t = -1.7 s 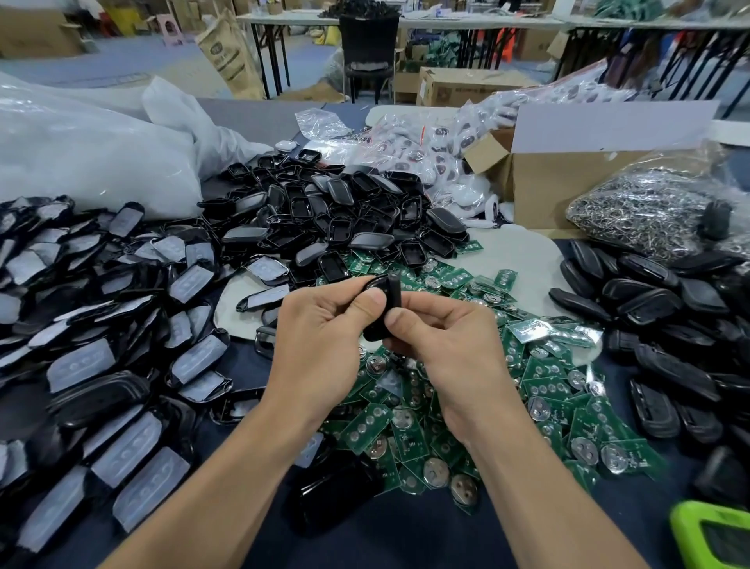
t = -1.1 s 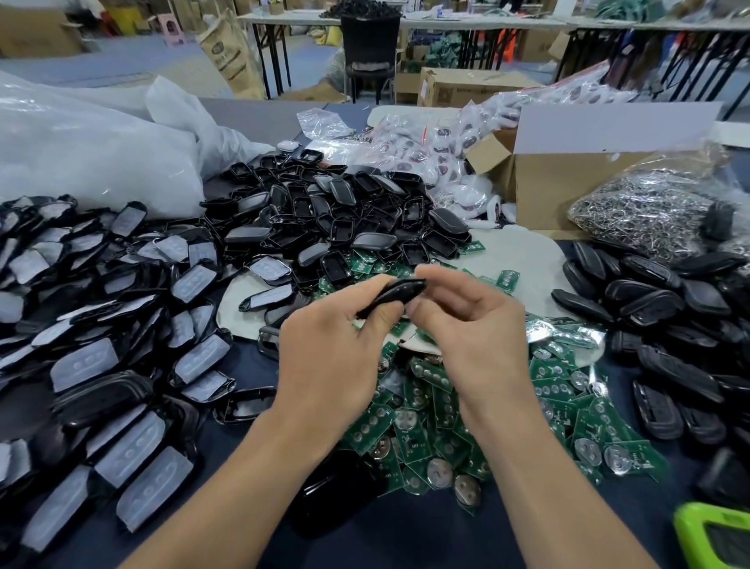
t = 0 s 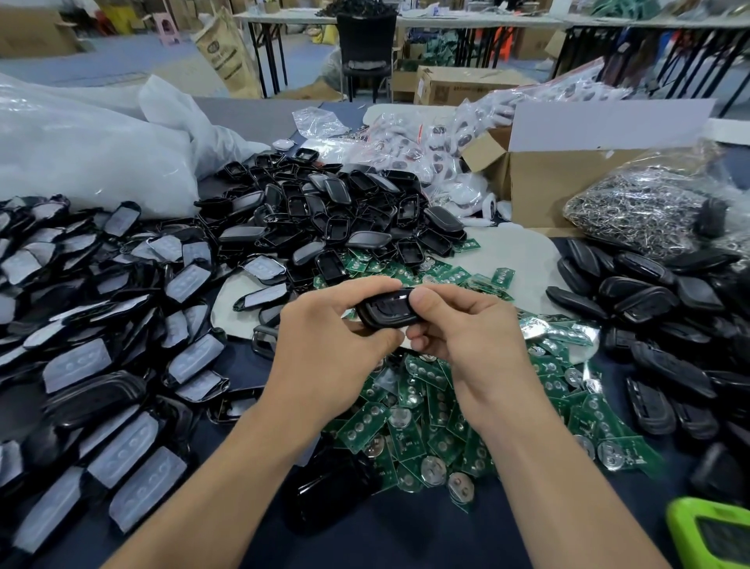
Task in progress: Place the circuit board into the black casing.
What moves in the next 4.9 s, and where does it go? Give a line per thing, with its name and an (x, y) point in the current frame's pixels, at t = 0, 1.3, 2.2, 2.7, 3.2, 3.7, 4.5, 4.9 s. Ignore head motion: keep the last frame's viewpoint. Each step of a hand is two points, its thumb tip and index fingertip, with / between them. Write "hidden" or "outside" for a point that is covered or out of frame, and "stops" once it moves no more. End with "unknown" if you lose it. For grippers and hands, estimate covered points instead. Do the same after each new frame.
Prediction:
black casing half: (389, 309) (395, 304) (402, 286) (377, 290) (377, 306) (376, 325) stops
black casing half with grey button pad: (390, 313) (396, 309) (407, 292) (402, 327) (408, 305) (407, 318) (381, 323) (373, 318)
green circuit board: hidden hidden hidden (406, 308) (399, 311) (367, 291) hidden hidden
left hand: (397, 333)/(405, 280) (394, 307)/(390, 276) (399, 313)/(392, 275) (353, 291)/(373, 281) (409, 327)/(411, 293) (352, 304)/(361, 274) (377, 311)/(380, 298) (374, 309)/(374, 298)
right hand: (410, 297)/(406, 296) (422, 294)/(413, 291) (401, 297)/(410, 269) (409, 311)/(408, 283) (404, 320)/(397, 298) (414, 319)/(408, 295) (381, 331)/(374, 299) (380, 336)/(370, 323)

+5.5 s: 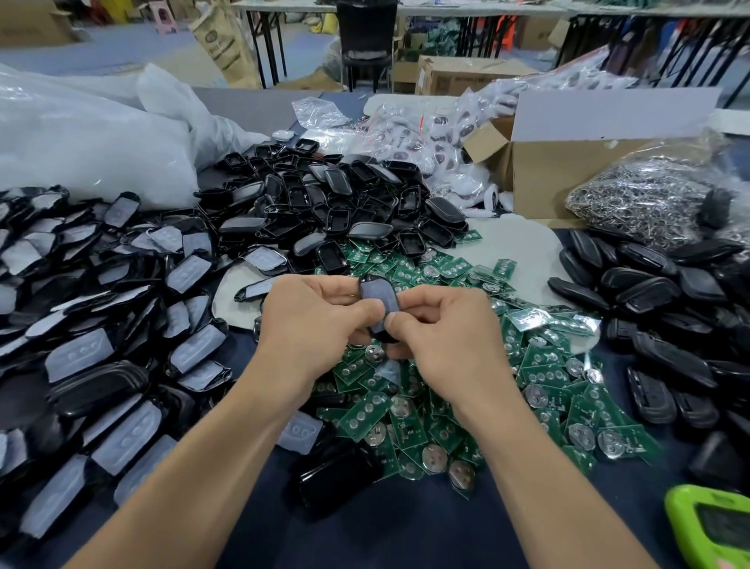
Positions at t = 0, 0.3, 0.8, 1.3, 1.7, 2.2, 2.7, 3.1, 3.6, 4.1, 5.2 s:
black casing half: (378, 315) (378, 315) (378, 315) (378, 315) (378, 315) (378, 315) (378, 315) (378, 315) (377, 283) (386, 299) (381, 292)
black casing half with grey button pad: (380, 305) (386, 309) (383, 317) (380, 316) (429, 294) (431, 309) hidden hidden hidden hidden hidden
green circuit board: hidden hidden hidden hidden hidden (328, 316) (395, 287) (414, 279) (413, 286) (400, 287) (391, 300)
left hand: (382, 309)/(382, 297) (390, 293)/(391, 289) (377, 292)/(390, 298) (375, 300)/(384, 298) (325, 284)/(346, 254) (326, 310)/(336, 295) (370, 308)/(380, 263) (362, 312)/(367, 274) (357, 291)/(359, 288) (361, 284)/(376, 277) (384, 308)/(385, 285)
right hand: (385, 318)/(380, 311) (392, 322)/(382, 313) (386, 318)/(378, 321) (390, 320)/(376, 321) (445, 314)/(438, 294) (454, 293)/(463, 261) (410, 300)/(413, 289) (424, 288)/(430, 280) (423, 290)/(421, 272) (409, 287)/(412, 263) (398, 288)/(418, 274)

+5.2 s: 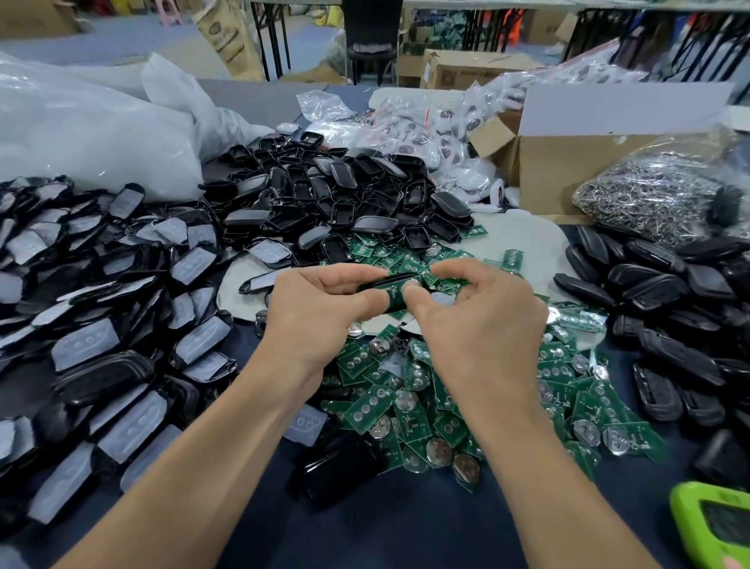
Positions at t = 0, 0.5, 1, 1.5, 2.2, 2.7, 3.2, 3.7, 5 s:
black casing half: (387, 285) (392, 279) (387, 291) (381, 297) (398, 292) (401, 293) (400, 291) (397, 289) (404, 293)
green circuit board: (396, 293) (402, 286) (409, 282) (426, 273) (407, 298) (407, 298) (406, 297) (401, 300) (407, 300)
left hand: (389, 301)/(390, 278) (387, 298)/(386, 278) (371, 275)/(372, 278) (362, 279)/(366, 283) (386, 304)/(393, 290) (386, 303)/(388, 291) (386, 301)/(388, 289) (395, 302)/(386, 288) (402, 302)/(409, 284)
right hand: (404, 282)/(424, 268) (402, 292)/(407, 254) (405, 296)/(422, 288) (416, 273)/(412, 269) (413, 272)/(418, 264) (415, 271)/(421, 266) (415, 275)/(418, 273) (406, 277)/(411, 271) (418, 283)/(412, 282)

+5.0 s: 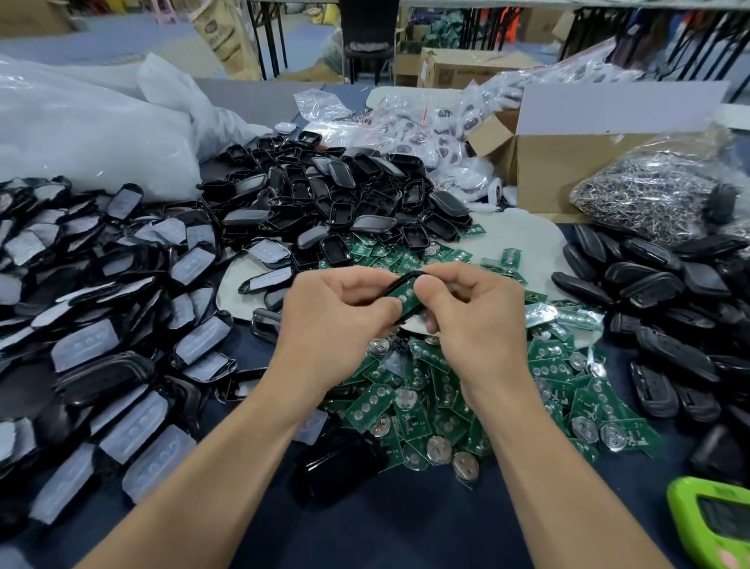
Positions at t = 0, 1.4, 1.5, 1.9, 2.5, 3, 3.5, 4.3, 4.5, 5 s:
black casing half: (403, 292) (395, 315) (396, 310) (386, 303) (388, 301) (374, 298) (374, 288) (373, 279) (378, 283) (395, 293)
black casing half with grey button pad: hidden (430, 288) (424, 284) (396, 285) (408, 280) (377, 289) (387, 290) (399, 291) (400, 285) (404, 293)
green circuit board: (407, 299) (396, 313) (397, 307) (381, 290) (386, 288) hidden hidden (375, 274) (380, 278) hidden
left hand: (402, 301)/(408, 283) (399, 321)/(401, 308) (399, 316)/(398, 299) (389, 306)/(390, 287) (393, 301)/(381, 280) (382, 294)/(380, 281) (382, 290)/(386, 277) (389, 275)/(410, 270) (392, 278)/(415, 268) (390, 303)/(420, 275)
right hand: (417, 282)/(412, 282) (446, 281)/(447, 282) (443, 275)/(443, 276) (407, 281)/(407, 266) (417, 274)/(421, 265) (381, 291)/(381, 272) (383, 316)/(388, 271) (395, 301)/(399, 265) (390, 305)/(399, 269) (393, 309)/(402, 266)

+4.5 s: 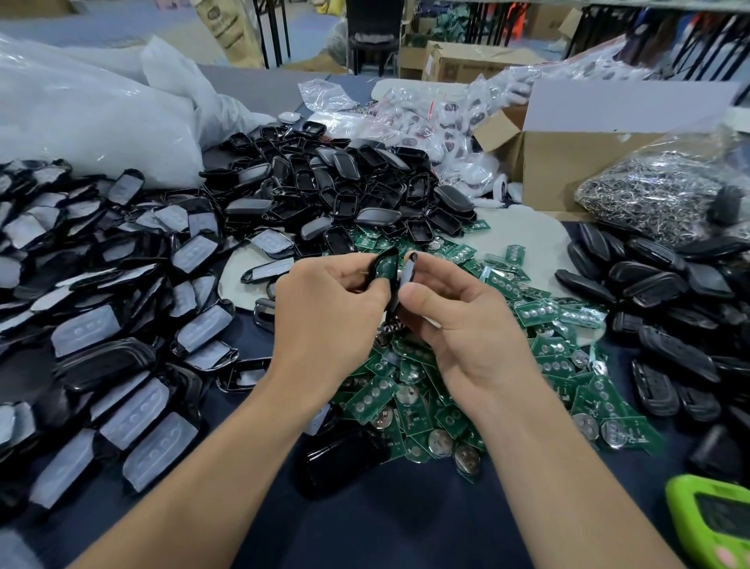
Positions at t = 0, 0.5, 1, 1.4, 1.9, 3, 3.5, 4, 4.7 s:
black casing half: (384, 275) (400, 286) (401, 292) (400, 291) (405, 296) (400, 289) (388, 277) (384, 272) (392, 294)
black casing half with grey button pad: (405, 278) (409, 286) (410, 293) (407, 290) (407, 292) (404, 286) (392, 275) (387, 271) (392, 291)
left hand: (397, 270)/(423, 260) (394, 296)/(426, 268) (404, 321)/(412, 255) (402, 303)/(404, 258) (385, 287)/(397, 273) (402, 292)/(407, 262) (399, 283)/(389, 251) (402, 271)/(397, 254) (374, 268)/(387, 268)
right hand: (395, 298)/(404, 262) (398, 302)/(408, 258) (401, 322)/(409, 271) (401, 311)/(405, 267) (393, 305)/(389, 269) (411, 287)/(407, 276) (396, 310)/(403, 277) (395, 294)/(399, 269) (398, 308)/(393, 269)

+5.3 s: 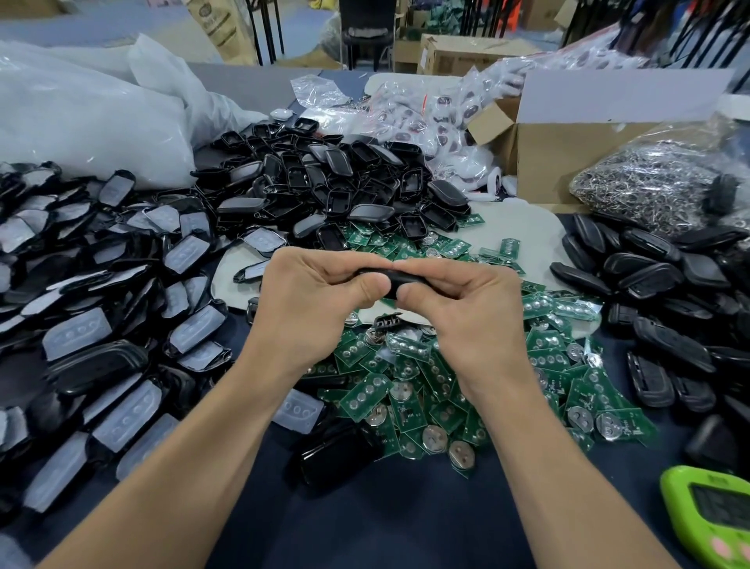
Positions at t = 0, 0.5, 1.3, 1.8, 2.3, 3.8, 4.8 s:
black casing half: (393, 282) (388, 262) (625, 197) hidden hidden hidden hidden
black casing half with grey button pad: (393, 278) (388, 259) (626, 193) hidden hidden hidden hidden
second black casing half: (330, 237) (330, 237) (330, 237) (330, 237) (342, 261) (388, 269) (397, 285)
second green circuit board: hidden hidden (442, 303) (442, 295) (426, 267) (423, 259) (408, 287)
left hand: (387, 278)/(393, 255) (374, 264)/(382, 253) (388, 273)/(377, 238) (353, 273)/(338, 227) (332, 270)/(328, 254) (384, 276)/(396, 270) (407, 289)/(419, 276)
right hand: (394, 291)/(393, 259) (403, 292)/(407, 257) (566, 231)/(542, 205) (426, 296)/(422, 284) (424, 266)/(428, 263) (437, 266)/(431, 247) (420, 273)/(416, 261)

